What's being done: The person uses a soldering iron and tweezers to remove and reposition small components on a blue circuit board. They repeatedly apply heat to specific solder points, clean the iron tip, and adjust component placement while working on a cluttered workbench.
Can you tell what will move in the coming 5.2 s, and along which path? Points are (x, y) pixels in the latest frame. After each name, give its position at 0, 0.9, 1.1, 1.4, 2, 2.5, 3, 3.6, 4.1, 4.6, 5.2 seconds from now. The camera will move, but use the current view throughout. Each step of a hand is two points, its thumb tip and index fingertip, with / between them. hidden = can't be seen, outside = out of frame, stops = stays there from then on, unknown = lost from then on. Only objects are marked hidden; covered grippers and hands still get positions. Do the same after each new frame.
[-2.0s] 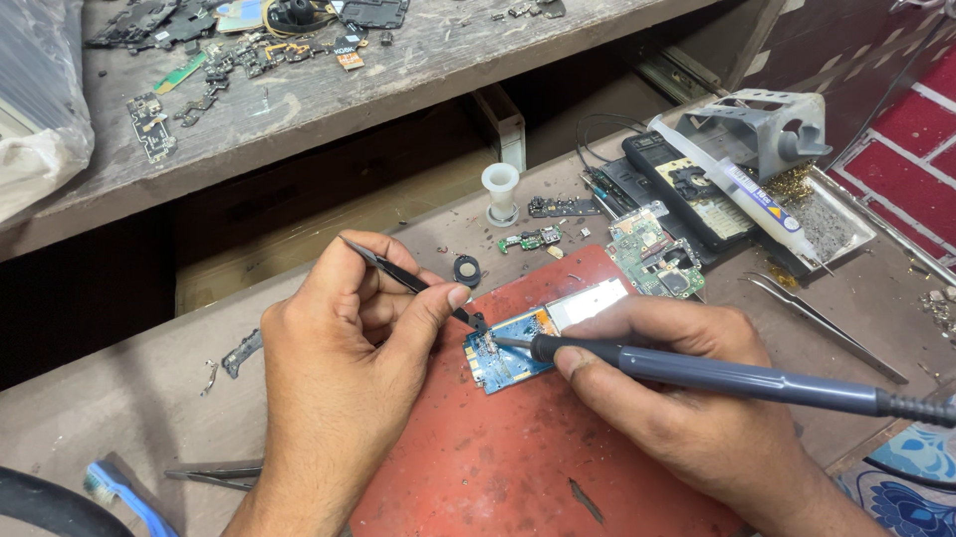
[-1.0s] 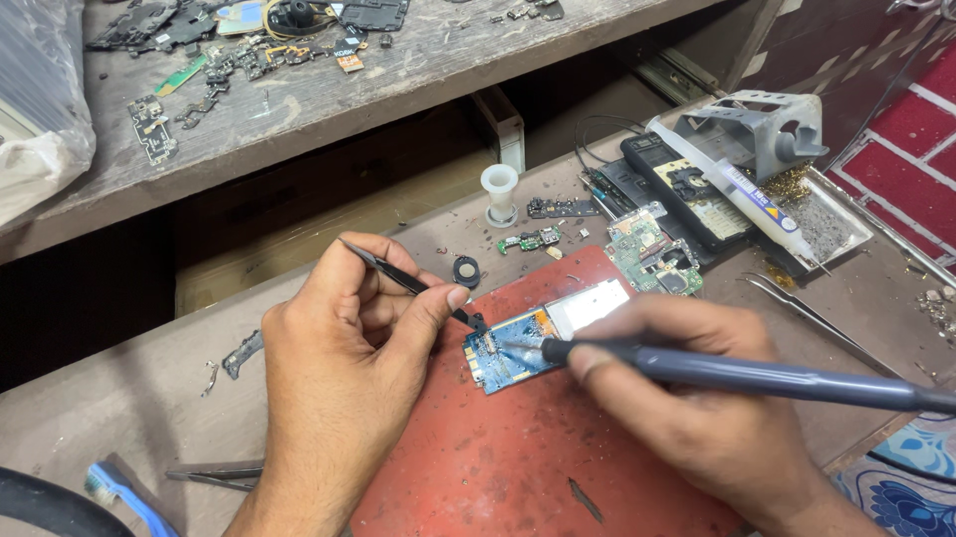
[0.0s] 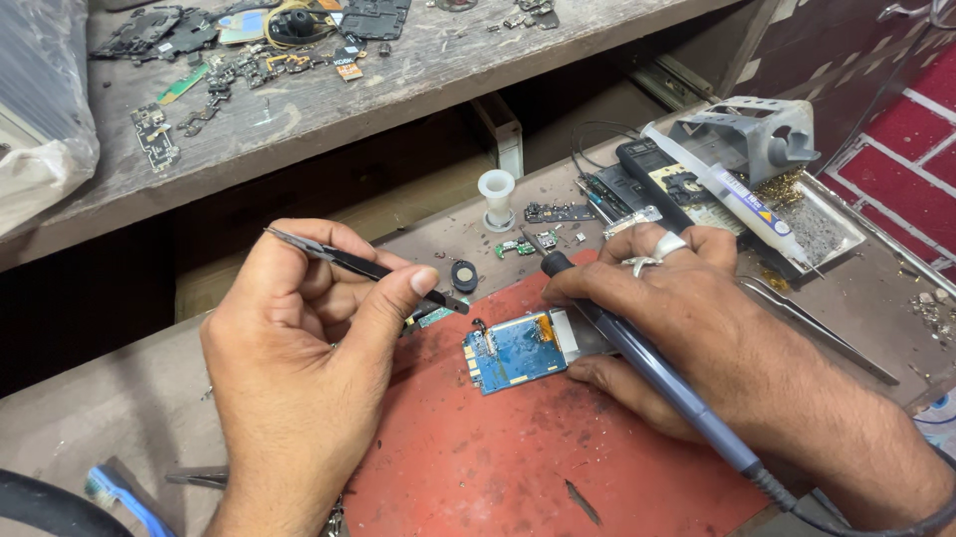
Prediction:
blue-gray soldering iron: (642, 355) (678, 386) (789, 329) (813, 303) (820, 261) (829, 264) (703, 141) (682, 146) (682, 146) (681, 148) (697, 142)
black tweezers: (366, 268) (392, 275) (436, 280) (452, 258) (480, 218) (477, 232) (458, 236) stops
blue circuit board with silver display: (557, 339) (576, 359) stops
left hand: (413, 274)/(373, 258) (438, 282)/(400, 256) (454, 306)/(421, 252) (482, 275)/(445, 247) (507, 251)/(497, 219) (502, 261)/(490, 241) (482, 261)/(470, 241) (481, 267)/(468, 245) (480, 270)/(467, 248) (482, 269)/(469, 246) (477, 270)/(468, 240)
right hand: (581, 374)/(552, 294) (605, 364)/(639, 281) (682, 297)/(672, 224) (673, 302)/(659, 274) (735, 241)/(720, 263) (714, 258)/(686, 257) (602, 174)/(594, 174) (583, 184)/(577, 183) (586, 185)/(577, 185) (585, 186)/(579, 185) (592, 178)/(584, 179)

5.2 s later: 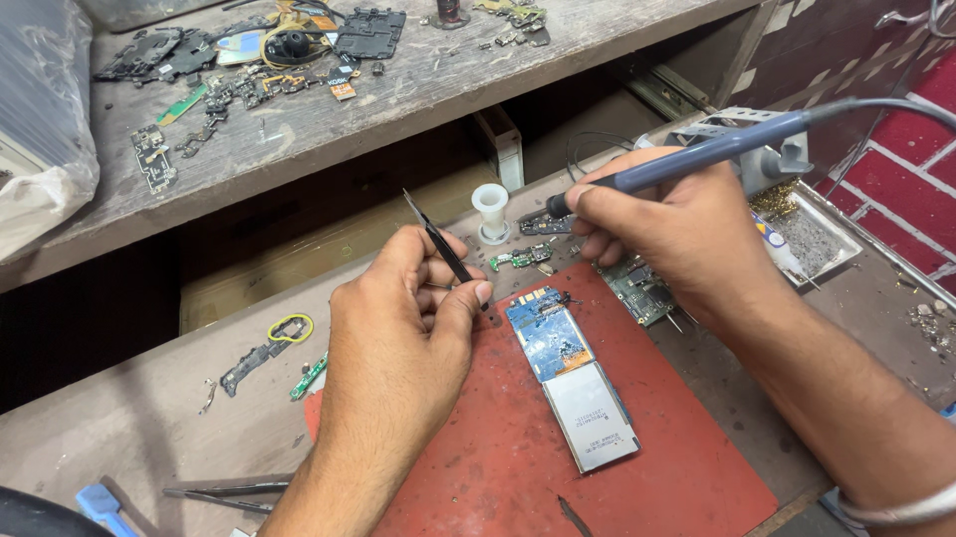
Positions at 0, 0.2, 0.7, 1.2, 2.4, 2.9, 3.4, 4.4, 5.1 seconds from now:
blue-gray soldering iron: (684, 160) (761, 155) (795, 339) (758, 349) (756, 361) (758, 361) (762, 353) stops
black tweezers: (450, 254) (454, 250) (495, 263) (490, 267) (485, 263) stops
left hand: (470, 287)/(461, 258) (482, 282)/(469, 262) (521, 279)/(500, 267) (517, 280)/(499, 266) (512, 282)/(490, 277) stops
right hand: (582, 196)/(576, 197) (623, 186)/(613, 177) (648, 329)/(644, 299) (628, 347)/(621, 314) (625, 358)/(617, 324) (630, 359)/(620, 330) (627, 350)/(622, 317) stops

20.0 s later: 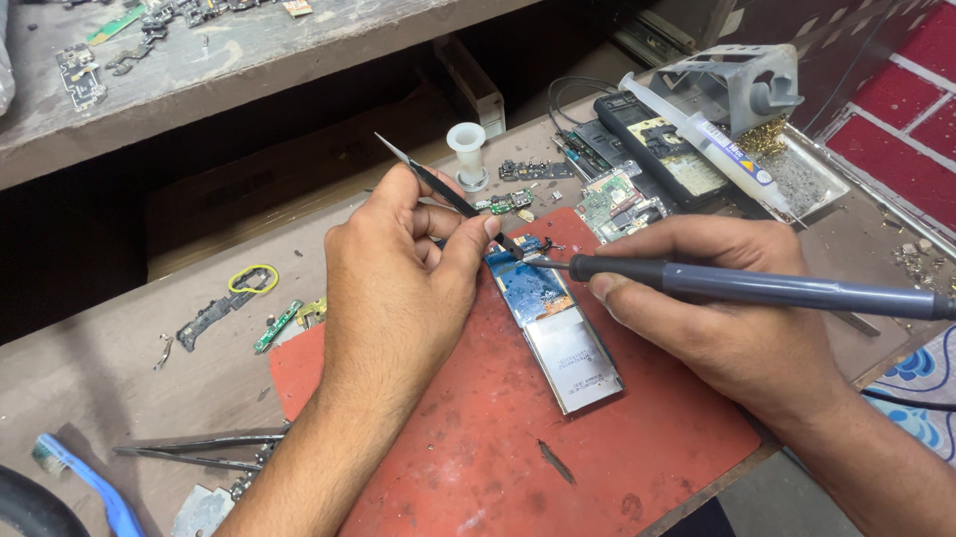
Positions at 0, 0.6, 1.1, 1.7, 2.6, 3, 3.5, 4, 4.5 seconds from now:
blue-gray soldering iron: (748, 285) (747, 285) (751, 281) (757, 281) (758, 283) (764, 285) (759, 283) (767, 280) (775, 294)
black tweezers: (450, 195) (451, 196) (448, 197) (450, 196) (452, 196) (450, 197) (450, 196) (451, 197) (411, 165)
left hand: (487, 220)/(459, 225) (486, 220)/(457, 226) (486, 221)/(457, 226) (488, 220)/(461, 222) (488, 221)/(461, 223) (486, 223)/(460, 224) (487, 222)/(463, 223) (485, 222)/(461, 223) (457, 184)/(427, 172)
right hand: (606, 287)/(596, 261) (611, 285)/(605, 263) (613, 283)/(605, 257) (614, 282)/(604, 261) (617, 280)/(608, 261) (617, 281)/(609, 260) (616, 280)/(614, 266) (620, 275)/(614, 258) (644, 240)/(625, 201)

